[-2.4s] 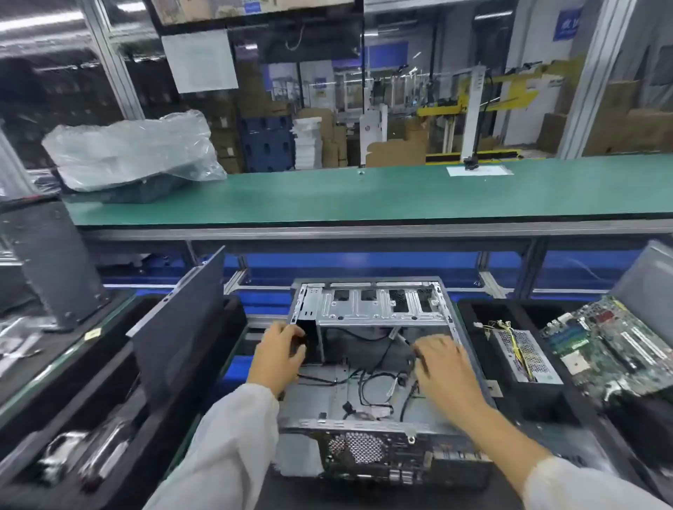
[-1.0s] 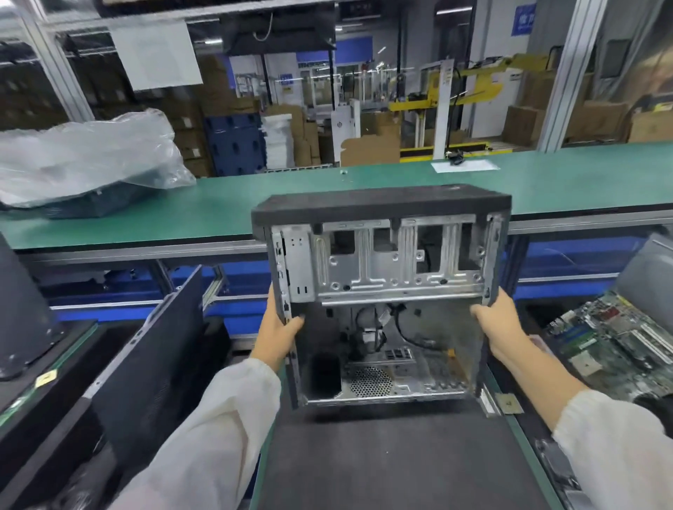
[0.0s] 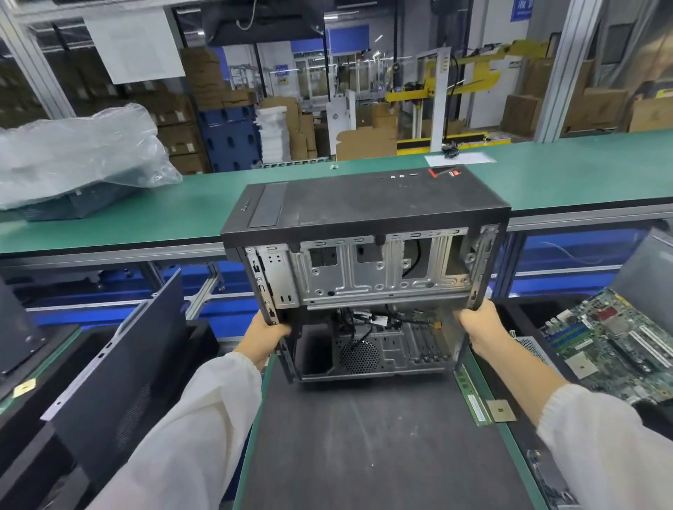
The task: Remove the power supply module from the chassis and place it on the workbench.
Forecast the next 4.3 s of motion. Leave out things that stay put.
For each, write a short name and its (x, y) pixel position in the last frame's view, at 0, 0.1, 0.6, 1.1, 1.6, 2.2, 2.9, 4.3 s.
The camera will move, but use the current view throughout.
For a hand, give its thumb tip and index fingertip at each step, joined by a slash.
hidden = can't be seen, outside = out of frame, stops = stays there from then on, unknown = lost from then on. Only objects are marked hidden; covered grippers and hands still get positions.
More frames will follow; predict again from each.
black open computer chassis: (368, 278) (369, 285) (351, 285) (353, 283) (354, 283) (358, 288) stops
gray metal power supply: (534, 353) (534, 353) (534, 353) (534, 353) (534, 353) (534, 353) (529, 364) (424, 453)
left hand: (287, 335)/(292, 319) (290, 337)/(291, 323) (277, 336)/(279, 328) (281, 336)/(285, 321) (287, 336)/(284, 321) (317, 352)/(307, 362) (487, 360)/(498, 362) (336, 388)/(363, 413)
right hand: (452, 310)/(451, 295) (453, 320)/(450, 305) (439, 318)/(437, 305) (441, 317)/(440, 308) (439, 315)/(441, 310) (476, 345)/(478, 326) (508, 383)/(560, 368) (436, 464)/(444, 397)

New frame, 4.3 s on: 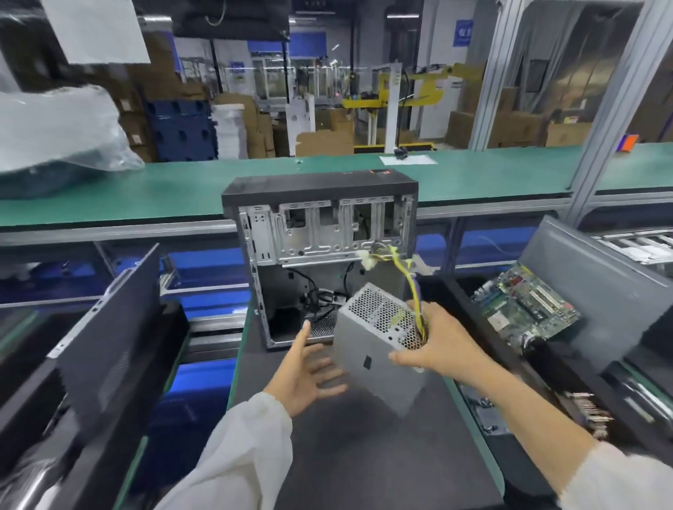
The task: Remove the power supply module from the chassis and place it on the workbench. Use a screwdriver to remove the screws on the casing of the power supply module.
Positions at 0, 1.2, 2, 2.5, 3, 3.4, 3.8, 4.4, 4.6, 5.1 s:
gray metal power supply: (381, 347) (339, 330) (356, 337) (365, 344) (352, 383) (361, 388) stops
orange and black screwdriver: hidden hidden hidden hidden hidden hidden outside outside outside (148, 421)
left hand: (313, 322)/(333, 347) (314, 337)/(316, 336) (332, 366)/(322, 309) (305, 374)/(343, 343) (294, 435)/(333, 383) (304, 413)/(331, 381) (225, 430)/(239, 424) outside outside (147, 468)/(153, 472)
right hand: (389, 356)/(394, 314) (402, 332)/(410, 327) (383, 338)/(381, 308) (388, 293)/(374, 310) (360, 347)/(361, 326) (371, 347)/(377, 327) (232, 418)/(240, 429) outside outside (142, 391)/(169, 408)

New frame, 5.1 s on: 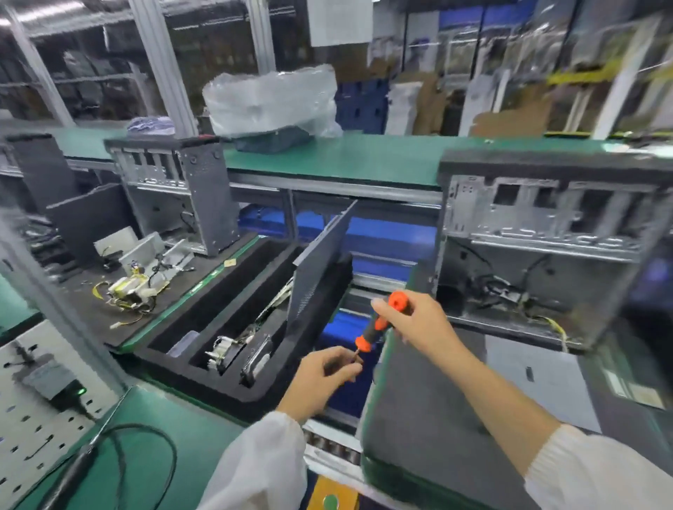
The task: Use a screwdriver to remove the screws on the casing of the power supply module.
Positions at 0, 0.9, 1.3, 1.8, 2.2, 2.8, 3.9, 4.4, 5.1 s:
orange and black screwdriver: (375, 328) (541, 291) (536, 292) (534, 292) (534, 292) (522, 291) (528, 286) (515, 280) (535, 286)
left hand: (355, 364)/(358, 368) (495, 348)/(498, 339) (498, 347)/(502, 338) (499, 346)/(504, 337) (500, 345)/(505, 336) (517, 319)/(527, 317) (523, 304)/(529, 305) (524, 303)/(528, 304) (535, 307)/(540, 309)
right hand: (371, 305)/(389, 325) (538, 265)/(564, 278) (529, 265)/(551, 272) (529, 265)/(553, 273) (529, 265)/(548, 273) (535, 278)/(516, 285) (531, 280)/(516, 270) (504, 269)/(535, 261) (503, 267)/(528, 256)

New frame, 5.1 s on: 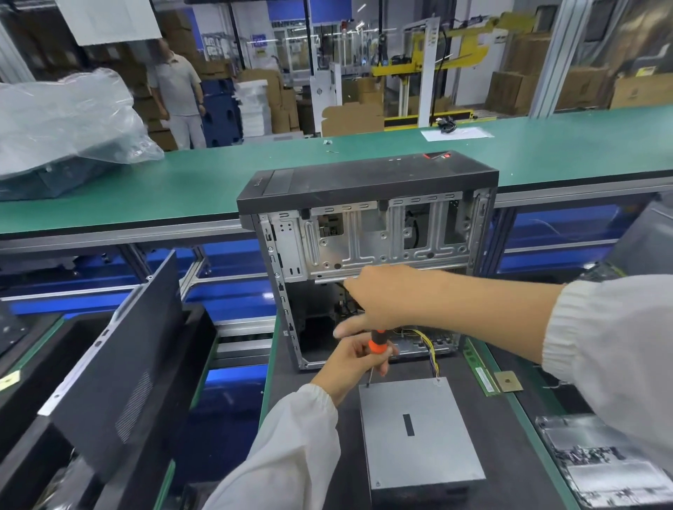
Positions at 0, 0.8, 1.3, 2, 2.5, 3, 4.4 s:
orange and black screwdriver: (379, 340) (371, 339) (368, 338) (389, 321) (463, 318) (464, 331) (452, 331)
left hand: (389, 349)/(395, 350) (386, 349)/(391, 350) (390, 345)/(396, 348) (376, 386)/(378, 382) (390, 355)/(402, 353) (422, 370)/(440, 366) (441, 370)/(445, 368)
right hand: (338, 329)/(364, 299) (350, 323)/(372, 304) (372, 340)/(345, 314) (390, 303)/(378, 296) (461, 301)/(454, 294) (468, 312)/(464, 309) (443, 305)/(452, 288)

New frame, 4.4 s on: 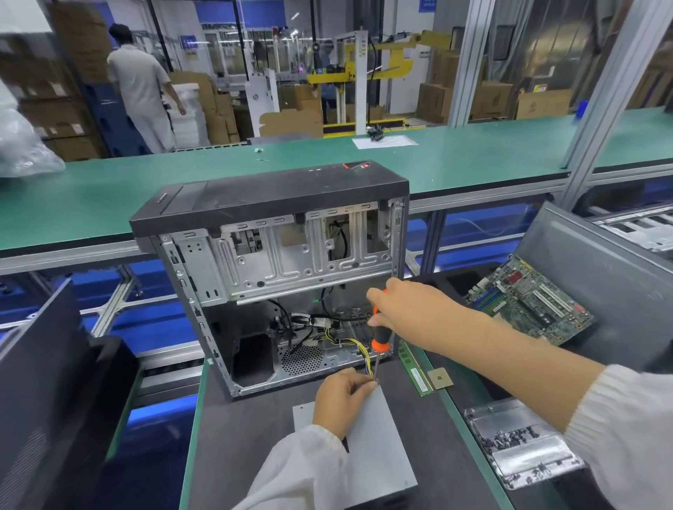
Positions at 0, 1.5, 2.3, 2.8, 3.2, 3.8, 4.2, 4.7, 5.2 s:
left hand: (374, 378)/(379, 376) (388, 349)/(396, 355) (388, 350)/(393, 353) (387, 351)/(390, 355) (387, 350)/(390, 354) (387, 345)/(390, 352) (390, 350)/(391, 353) stops
right hand: (367, 316)/(375, 298) (378, 333)/(349, 312) (357, 332)/(371, 296) (367, 318)/(370, 304) (376, 319)/(372, 308) (350, 321)/(371, 288) (357, 317)/(385, 295) (391, 328)/(359, 308) (365, 341)/(362, 301)

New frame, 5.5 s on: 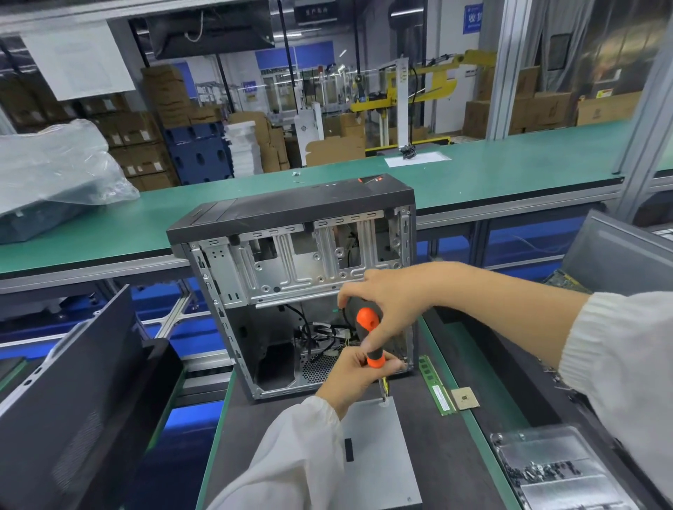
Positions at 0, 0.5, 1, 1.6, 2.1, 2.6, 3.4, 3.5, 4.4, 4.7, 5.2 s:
orange and black screwdriver: (374, 350) (386, 330) (400, 321) (417, 409) (420, 431) (421, 435) (411, 440) (417, 436) (415, 449) (409, 440) (412, 439)
left hand: (398, 364)/(400, 360) (388, 385)/(384, 367) (367, 375)/(379, 394) (393, 488)/(407, 482) (407, 506)/(421, 492) (407, 507)/(419, 494) (410, 476)/(419, 470) (413, 476)/(422, 464) (431, 468)/(437, 474) stops
right hand: (361, 346)/(343, 308) (381, 307)/(374, 303) (395, 298)/(400, 291) (396, 377)/(429, 377) (396, 410)/(429, 412) (395, 414)/(427, 420) (401, 433)/(398, 414) (415, 424)/(407, 412) (370, 411)/(420, 382) (388, 442)/(403, 377) (417, 421)/(389, 404)

